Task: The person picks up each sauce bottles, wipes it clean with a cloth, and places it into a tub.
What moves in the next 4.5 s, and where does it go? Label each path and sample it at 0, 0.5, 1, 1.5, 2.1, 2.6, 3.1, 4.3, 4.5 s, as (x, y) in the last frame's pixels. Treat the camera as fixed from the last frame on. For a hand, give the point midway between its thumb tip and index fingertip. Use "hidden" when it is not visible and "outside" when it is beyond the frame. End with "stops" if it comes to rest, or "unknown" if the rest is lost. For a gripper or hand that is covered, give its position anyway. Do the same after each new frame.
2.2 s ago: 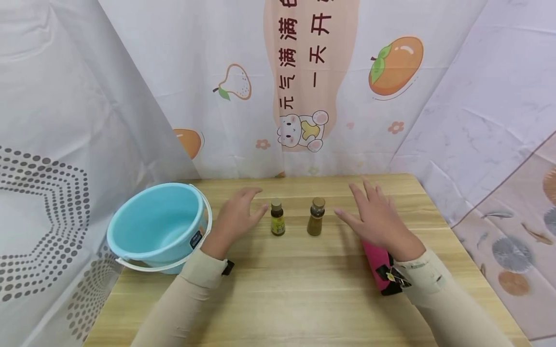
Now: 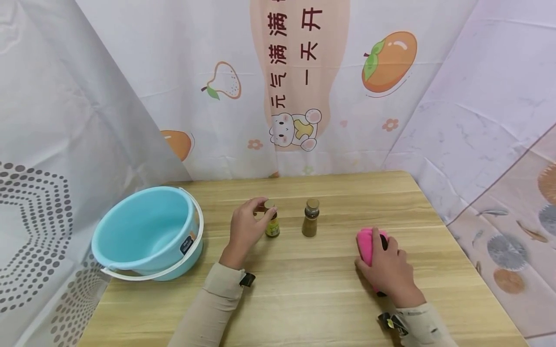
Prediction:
small sauce bottle with yellow label: (272, 221) (273, 222) (273, 223) (274, 223) (274, 225) (274, 226) (276, 230) (278, 237) (278, 238)
pink and black cloth: (371, 251) (371, 251) (373, 252) (366, 249) (362, 239) (359, 244) (346, 237) (305, 233) (300, 234)
left hand: (270, 205) (270, 207) (270, 207) (272, 207) (273, 207) (274, 212) (275, 215) (277, 221) (278, 222)
right hand: (368, 246) (367, 246) (369, 259) (375, 257) (360, 239) (360, 246) (344, 237) (297, 233) (292, 233)

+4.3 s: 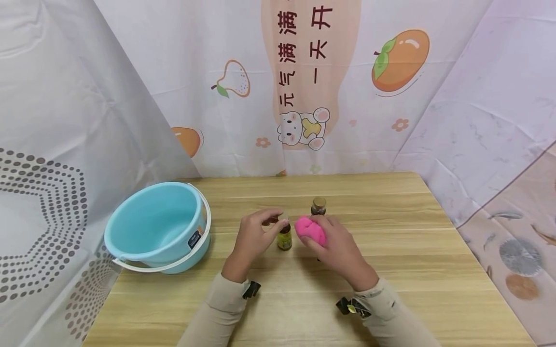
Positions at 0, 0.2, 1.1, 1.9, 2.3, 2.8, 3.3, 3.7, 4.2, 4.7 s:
pink and black cloth: (311, 231) (306, 232) (305, 241) (302, 247) (303, 244) (304, 238) (303, 234) (304, 239) (303, 247) (304, 247)
right hand: (303, 231) (298, 231) (298, 241) (296, 249) (297, 246) (297, 238) (294, 234) (297, 239) (297, 248) (297, 248)

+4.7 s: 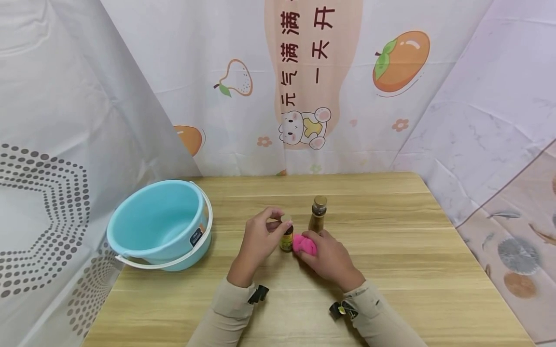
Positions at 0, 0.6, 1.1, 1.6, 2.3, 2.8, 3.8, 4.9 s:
pink and black cloth: (305, 246) (306, 235) (305, 230) (306, 233) (307, 243) (305, 241) (309, 229) (308, 240)
right hand: (298, 247) (300, 235) (296, 230) (299, 233) (301, 244) (300, 242) (299, 229) (301, 241)

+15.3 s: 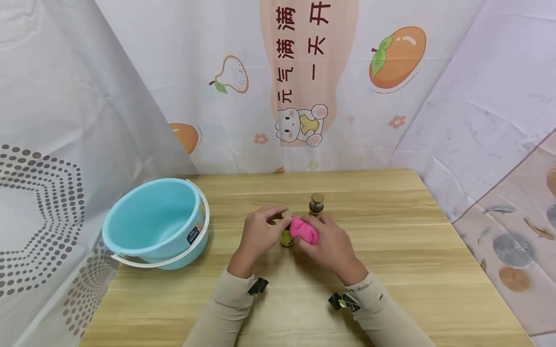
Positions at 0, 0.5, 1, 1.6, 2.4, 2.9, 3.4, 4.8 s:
pink and black cloth: (304, 230) (303, 239) (302, 243) (301, 244) (304, 237) (305, 231) (304, 233) (303, 243)
right hand: (297, 231) (297, 240) (297, 245) (296, 245) (298, 239) (299, 233) (298, 235) (297, 246)

